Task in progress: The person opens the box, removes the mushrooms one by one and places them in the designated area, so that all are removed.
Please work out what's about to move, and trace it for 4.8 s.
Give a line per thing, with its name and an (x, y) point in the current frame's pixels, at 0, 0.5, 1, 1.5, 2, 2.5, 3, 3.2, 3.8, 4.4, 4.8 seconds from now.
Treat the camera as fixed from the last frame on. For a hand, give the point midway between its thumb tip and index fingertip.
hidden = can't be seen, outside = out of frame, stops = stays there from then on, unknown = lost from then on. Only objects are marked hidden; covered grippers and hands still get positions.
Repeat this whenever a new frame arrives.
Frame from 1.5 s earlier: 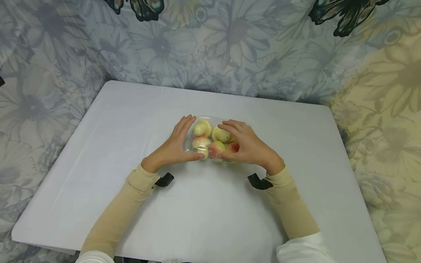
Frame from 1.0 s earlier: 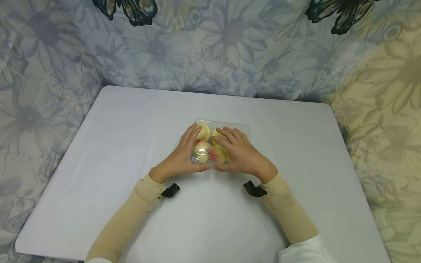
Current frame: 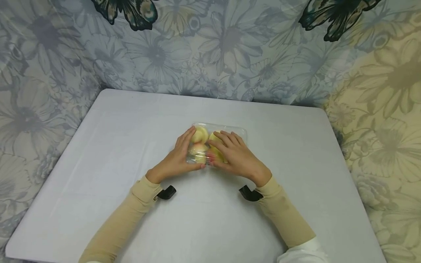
right hand: (215, 153) (215, 154) (214, 153) (212, 152) (212, 153) (214, 152) (216, 151) (215, 151) (216, 148) (223, 148) (233, 147)

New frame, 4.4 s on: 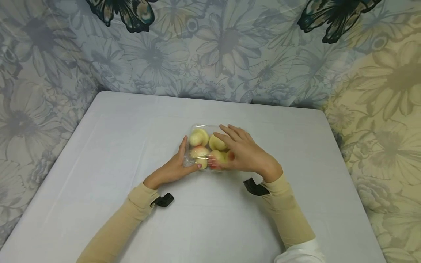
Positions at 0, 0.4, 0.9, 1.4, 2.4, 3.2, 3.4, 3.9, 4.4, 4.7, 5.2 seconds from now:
clear plastic clamshell box: (216, 149) (217, 149) (216, 149) (217, 147) (218, 147) (219, 146) (219, 146) (219, 146) (219, 143) (219, 141) (219, 139)
right hand: (222, 150) (231, 150) (237, 147) (240, 136) (248, 120) (255, 121) (255, 121) (256, 119) (257, 118) (256, 117) (259, 112)

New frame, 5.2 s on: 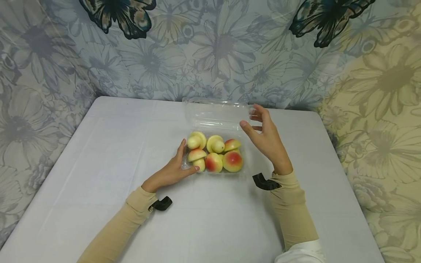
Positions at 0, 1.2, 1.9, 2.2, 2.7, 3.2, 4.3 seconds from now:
right hand: (254, 114) (260, 108) (262, 108) (260, 109) (258, 112) (255, 114) unknown

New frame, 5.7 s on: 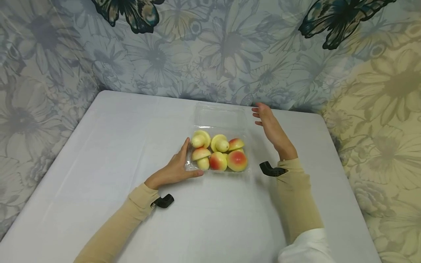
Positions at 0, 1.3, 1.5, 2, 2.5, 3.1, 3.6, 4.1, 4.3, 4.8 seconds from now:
right hand: (263, 104) (221, 100) (213, 107) (206, 120) (203, 128) (199, 133) (198, 140) (199, 142) (199, 142) (200, 138)

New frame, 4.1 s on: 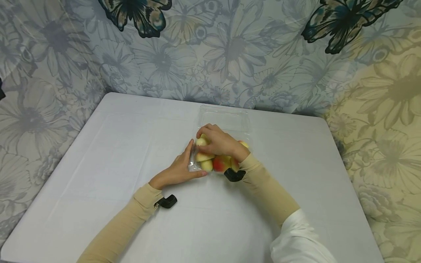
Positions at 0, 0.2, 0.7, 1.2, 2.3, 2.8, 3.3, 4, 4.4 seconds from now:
yellow mushroom with red-tinted cap: (204, 142) (204, 142) (205, 141) (207, 142) (209, 142) (210, 140) (215, 135) (225, 126) (229, 124)
right hand: (203, 143) (203, 143) (204, 139) (205, 140) (209, 139) (211, 137) (217, 131) (227, 123) (230, 120)

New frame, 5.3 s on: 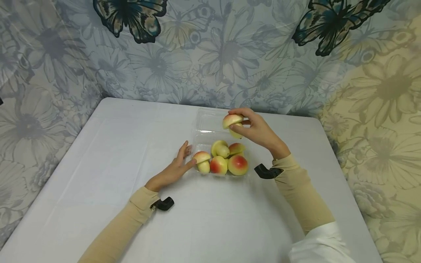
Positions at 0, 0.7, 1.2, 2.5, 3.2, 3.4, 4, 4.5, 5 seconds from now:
yellow mushroom with red-tinted cap: (234, 124) (242, 122) (245, 122) (260, 122) (264, 124) (264, 126) (263, 129) (261, 132) (261, 134)
right hand: (236, 120) (245, 116) (248, 116) (263, 116) (268, 118) (267, 119) (267, 123) (264, 125) (264, 128)

